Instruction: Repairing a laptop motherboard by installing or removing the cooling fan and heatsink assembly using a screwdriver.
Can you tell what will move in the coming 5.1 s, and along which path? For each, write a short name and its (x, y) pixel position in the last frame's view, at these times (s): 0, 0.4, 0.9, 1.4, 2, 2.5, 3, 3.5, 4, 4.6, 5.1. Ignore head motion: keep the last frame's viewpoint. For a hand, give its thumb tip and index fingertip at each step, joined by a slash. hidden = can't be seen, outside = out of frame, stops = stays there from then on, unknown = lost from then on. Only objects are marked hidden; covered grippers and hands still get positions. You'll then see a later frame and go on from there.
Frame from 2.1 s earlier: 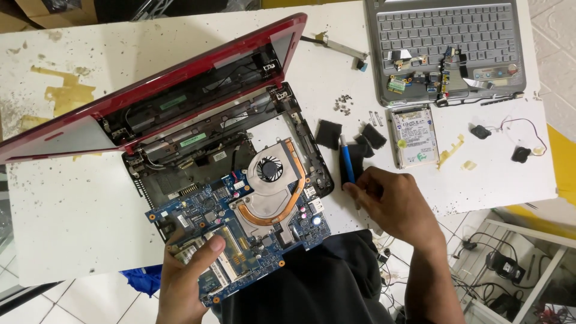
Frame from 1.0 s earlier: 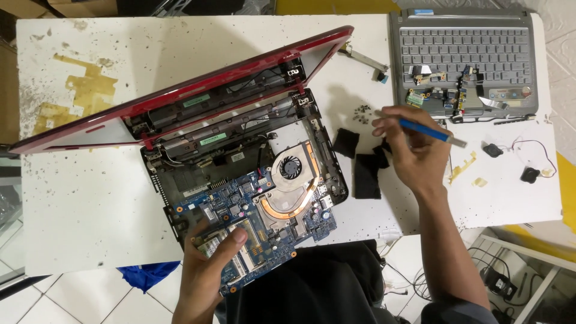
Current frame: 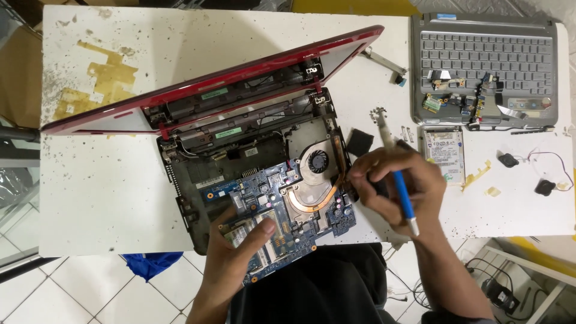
blue motherboard with fan and heatsink: (286, 210) (303, 207) (306, 206) (309, 212) (316, 215) (318, 217) (325, 217) (326, 219) (328, 221) stops
blue-handled screwdriver: (398, 176) (370, 212) (366, 239) (370, 239) (362, 241) (376, 236) (451, 254) (434, 249) (421, 253) (406, 255) (415, 267)
left hand: (270, 221)/(241, 204) (287, 221)/(257, 202) (289, 219)/(259, 201) (292, 232)/(265, 204) (299, 230)/(269, 204) (301, 233)/(272, 206) (303, 226)/(277, 201) (305, 230)/(281, 201) stops
right hand: (359, 184)/(374, 178) (332, 219)/(341, 215) (341, 236)/(343, 230) (354, 241)/(346, 228) (359, 247)/(345, 230) (371, 249)/(356, 228) (443, 266)/(406, 238) (420, 259)/(394, 234) (394, 266)/(382, 239) (389, 282)/(423, 245) (407, 286)/(411, 273)

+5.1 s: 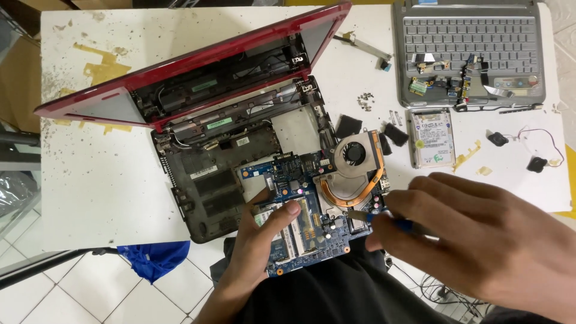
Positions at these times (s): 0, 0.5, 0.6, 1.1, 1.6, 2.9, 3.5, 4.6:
blue-handled screwdriver: (387, 221) (390, 232) (390, 240) (384, 227) (374, 227) (372, 232) (366, 225) (367, 232)
left hand: (293, 206)/(272, 184) (298, 207)/(272, 186) (297, 208)/(272, 186) (299, 210)/(276, 188) (298, 214)/(277, 190) (296, 219)/(276, 191) (294, 220)/(273, 190) (302, 228)/(281, 198)
right hand: (381, 240)/(383, 226) (377, 222)/(380, 221) (378, 225)/(388, 228) (362, 239)/(402, 239) (380, 226)/(403, 240) (368, 238)/(415, 259) (373, 240)/(399, 244) (383, 222)/(416, 257)

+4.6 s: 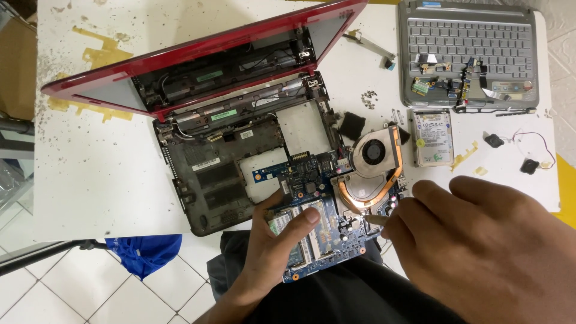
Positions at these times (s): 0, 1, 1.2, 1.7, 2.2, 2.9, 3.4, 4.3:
blue motherboard with fan and heatsink: (329, 202) (329, 200) (321, 196) (284, 191) (287, 188) (288, 184) (294, 180) (307, 179)
blue-handled screwdriver: (382, 221) (381, 217) (436, 224) (445, 95) (398, 93) (414, 81) (437, 124) (361, 193)
left hand: (311, 219)/(287, 190) (311, 223)/(285, 191) (300, 217)/(276, 192) (260, 203)/(237, 186) (265, 198)/(239, 183) (270, 194)/(244, 179) (277, 186)/(249, 177) (291, 190)/(262, 176)
right hand: (398, 211)/(430, 245) (401, 204)/(425, 229) (445, 218)/(437, 200) (416, 107)/(419, 99) (377, 98)/(385, 101) (391, 94)/(394, 99) (386, 147)/(394, 139) (342, 187)/(327, 174)

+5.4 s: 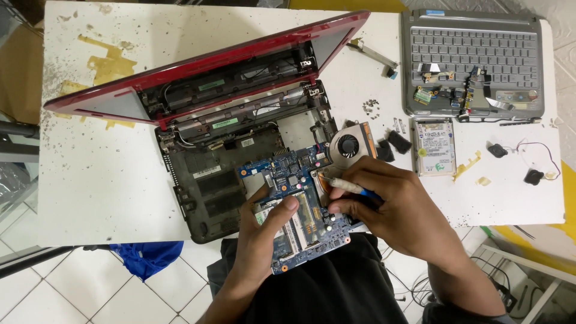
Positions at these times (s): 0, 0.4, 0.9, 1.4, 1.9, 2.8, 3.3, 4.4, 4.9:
blue-handled screwdriver: (360, 191) (363, 192) (362, 196) (367, 193) (425, 234) (441, 236) (411, 229) (376, 222) (381, 229)
right hand: (331, 206)/(330, 194) (335, 205)/(329, 193) (332, 210)/(333, 201) (344, 210)/(332, 194) (458, 236)/(429, 237) (451, 267)/(418, 237) (392, 230)/(384, 220) (370, 241)/(383, 222) (367, 236)/(377, 219)

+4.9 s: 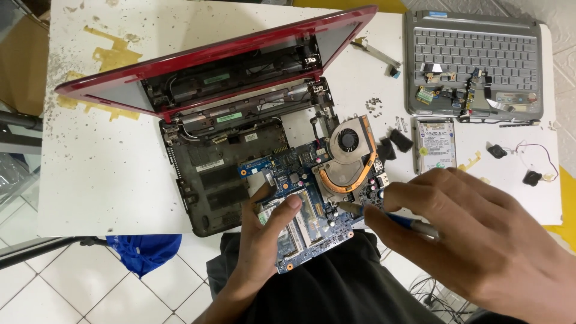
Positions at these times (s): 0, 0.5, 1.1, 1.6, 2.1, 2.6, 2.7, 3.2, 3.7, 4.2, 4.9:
blue motherboard with fan and heatsink: (313, 193) (313, 194) (313, 194) (305, 199) (292, 199) (298, 200) (300, 199) (301, 198) (306, 199) (304, 200) (286, 196)
blue-handled screwdriver: (389, 218) (377, 210) (373, 229) (346, 232) (339, 238) (369, 225) (365, 222) (340, 221) (340, 220) (344, 223) (496, 93)
left hand: (294, 204)/(274, 184) (295, 207)/(272, 185) (298, 210)/(274, 184) (286, 212)/(264, 189) (271, 212)/(253, 191) (277, 214)/(257, 189) (279, 214)/(258, 189) (282, 213)/(261, 187) (287, 214)/(262, 190) (284, 216)/(260, 190) (262, 203)/(239, 190)
right hand: (373, 225)/(385, 207) (381, 212)/(392, 207) (386, 235)/(381, 226) (346, 234)/(376, 251) (323, 242)/(337, 238) (362, 241)/(349, 225) (358, 227)/(371, 236) (365, 214)/(379, 238) (367, 210)/(373, 226) (362, 214)/(377, 231) (447, 109)/(452, 93)

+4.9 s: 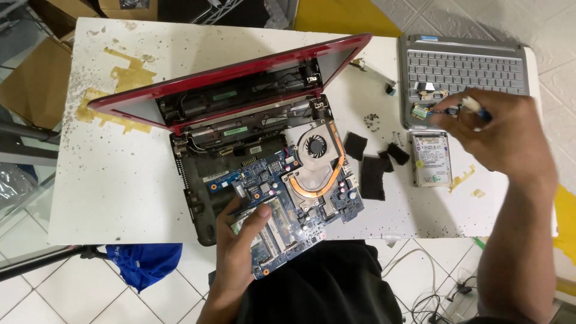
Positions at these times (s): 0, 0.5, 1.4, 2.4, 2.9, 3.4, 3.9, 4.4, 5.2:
blue motherboard with fan and heatsink: (286, 203) (284, 203) (302, 200) (310, 207) (308, 204) (308, 207) (310, 207) (311, 209) (307, 208)
blue-handled screwdriver: (477, 109) (392, 118) (342, 173) (350, 160) (350, 167) (358, 184) (354, 183) (354, 184) (345, 187)
left hand: (264, 209)/(242, 198) (267, 204)/(244, 194) (288, 213)/(260, 200) (298, 221)/(273, 200) (293, 217)/(269, 200) (295, 218)/(268, 204) (298, 221)/(269, 205) (299, 222)/(271, 205) (305, 227)/(286, 204)
right hand: (434, 123)/(438, 109) (391, 123)/(392, 116) (321, 180)/(314, 169) (323, 183)/(321, 174) (354, 175)/(325, 157) (375, 194)/(359, 186) (372, 193)/(360, 186) (371, 195)/(354, 183) (373, 178)/(375, 192)

